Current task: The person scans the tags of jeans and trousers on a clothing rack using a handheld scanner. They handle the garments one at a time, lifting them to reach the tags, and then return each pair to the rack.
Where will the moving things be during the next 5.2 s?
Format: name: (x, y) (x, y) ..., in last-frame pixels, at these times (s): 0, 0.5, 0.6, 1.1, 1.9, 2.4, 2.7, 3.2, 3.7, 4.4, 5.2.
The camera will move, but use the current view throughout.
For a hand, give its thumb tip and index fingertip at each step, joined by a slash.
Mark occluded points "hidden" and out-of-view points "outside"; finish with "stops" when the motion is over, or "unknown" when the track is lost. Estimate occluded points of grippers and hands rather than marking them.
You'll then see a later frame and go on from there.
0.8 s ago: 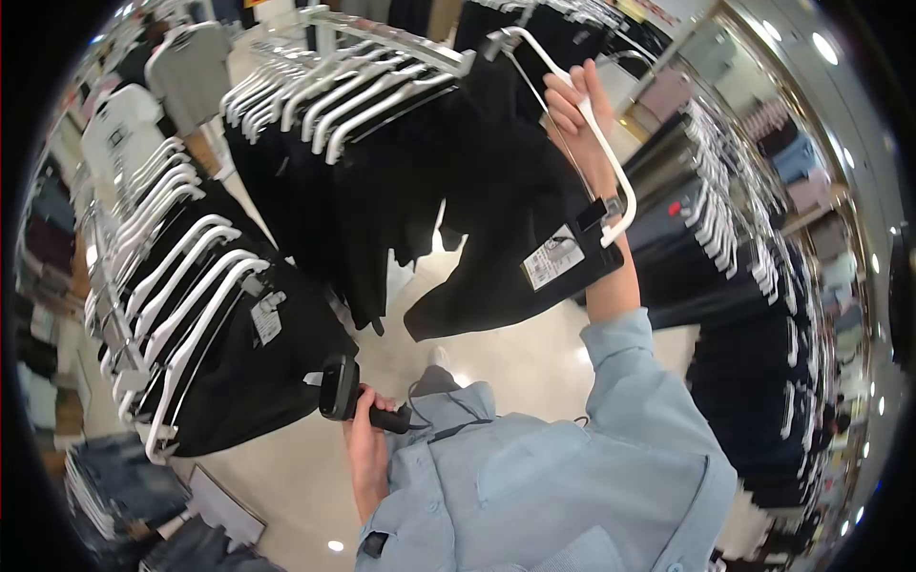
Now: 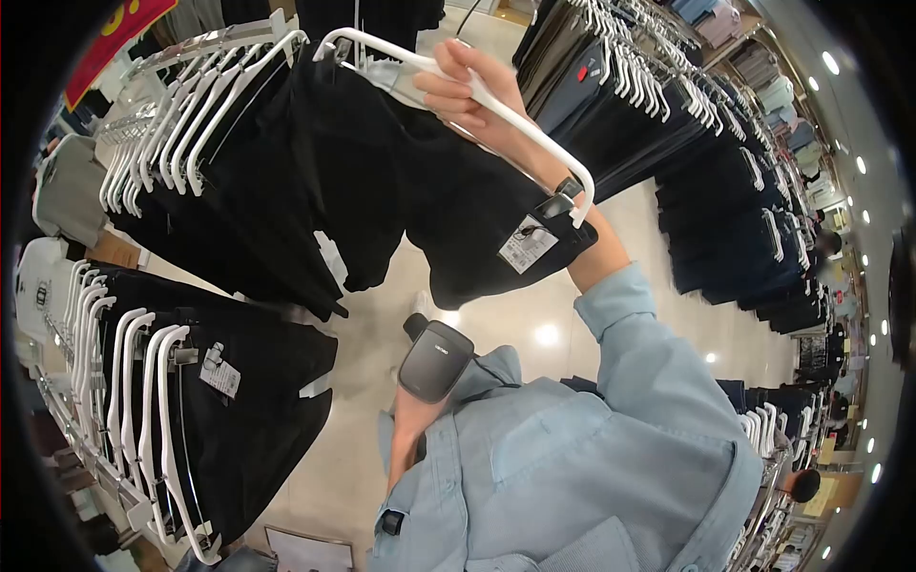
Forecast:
black trousers on white hanger: (422, 186) (405, 201) (401, 205) (416, 220) (418, 243) (365, 201) (325, 167) (285, 162) (271, 181) (272, 173) (276, 162)
black handheld barcode scanner: (434, 363) (446, 374) (445, 372) (464, 373) (329, 413) (312, 445) (300, 432) (282, 395) (279, 383) (292, 357) (289, 376)
left hand: (455, 373)/(446, 359) (450, 389)/(440, 378) (449, 389)/(440, 379) (461, 391)/(452, 379) (351, 407)/(355, 408) (329, 432)/(328, 433) (316, 416)/(316, 418) (299, 378)/(299, 381) (296, 365)/(297, 368) (313, 345)/(316, 347) (310, 364)/(313, 366)

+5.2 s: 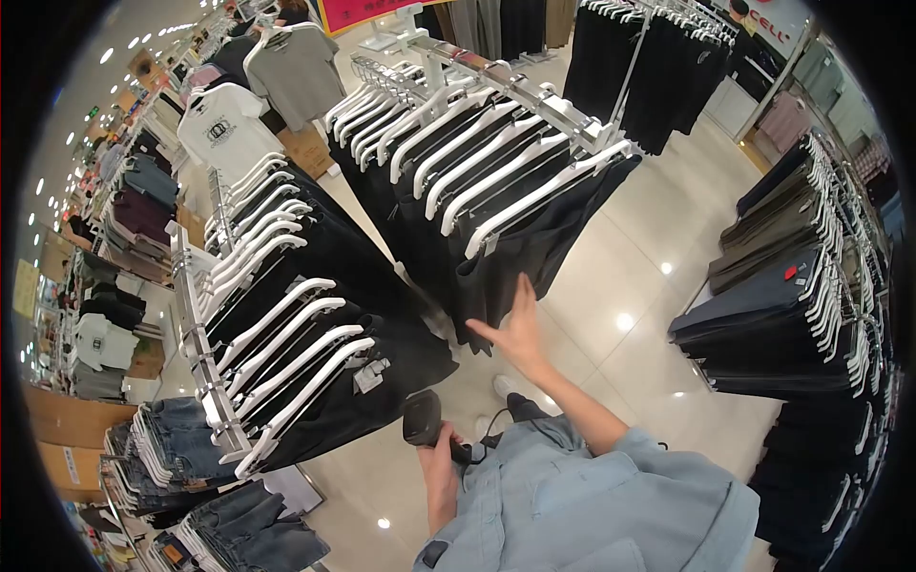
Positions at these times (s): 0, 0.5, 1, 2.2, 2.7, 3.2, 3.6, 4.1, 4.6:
black trousers on white hanger: (527, 250) (553, 247) (570, 269) (544, 271) (535, 291) (531, 284) (521, 291) (513, 313) (524, 321)
black handheld barcode scanner: (425, 420) (422, 426) (425, 420) (425, 423) (465, 414) (448, 428) (452, 440) (437, 449) (461, 455)
left hand: (448, 424)/(449, 427) (448, 429)/(445, 429) (449, 423)/(448, 424) (453, 426)/(445, 423) (484, 418)/(475, 409) (475, 430)/(460, 427) (485, 447)/(470, 437) (462, 459)/(454, 453) (485, 470)/(477, 465)
right hand: (478, 312)/(526, 269) (515, 304)/(515, 293) (567, 315)/(559, 315) (506, 377)/(509, 374) (493, 394)/(486, 396) (483, 466)/(490, 427) (469, 452)/(467, 454) (491, 442)/(484, 439) (488, 457)/(483, 439)

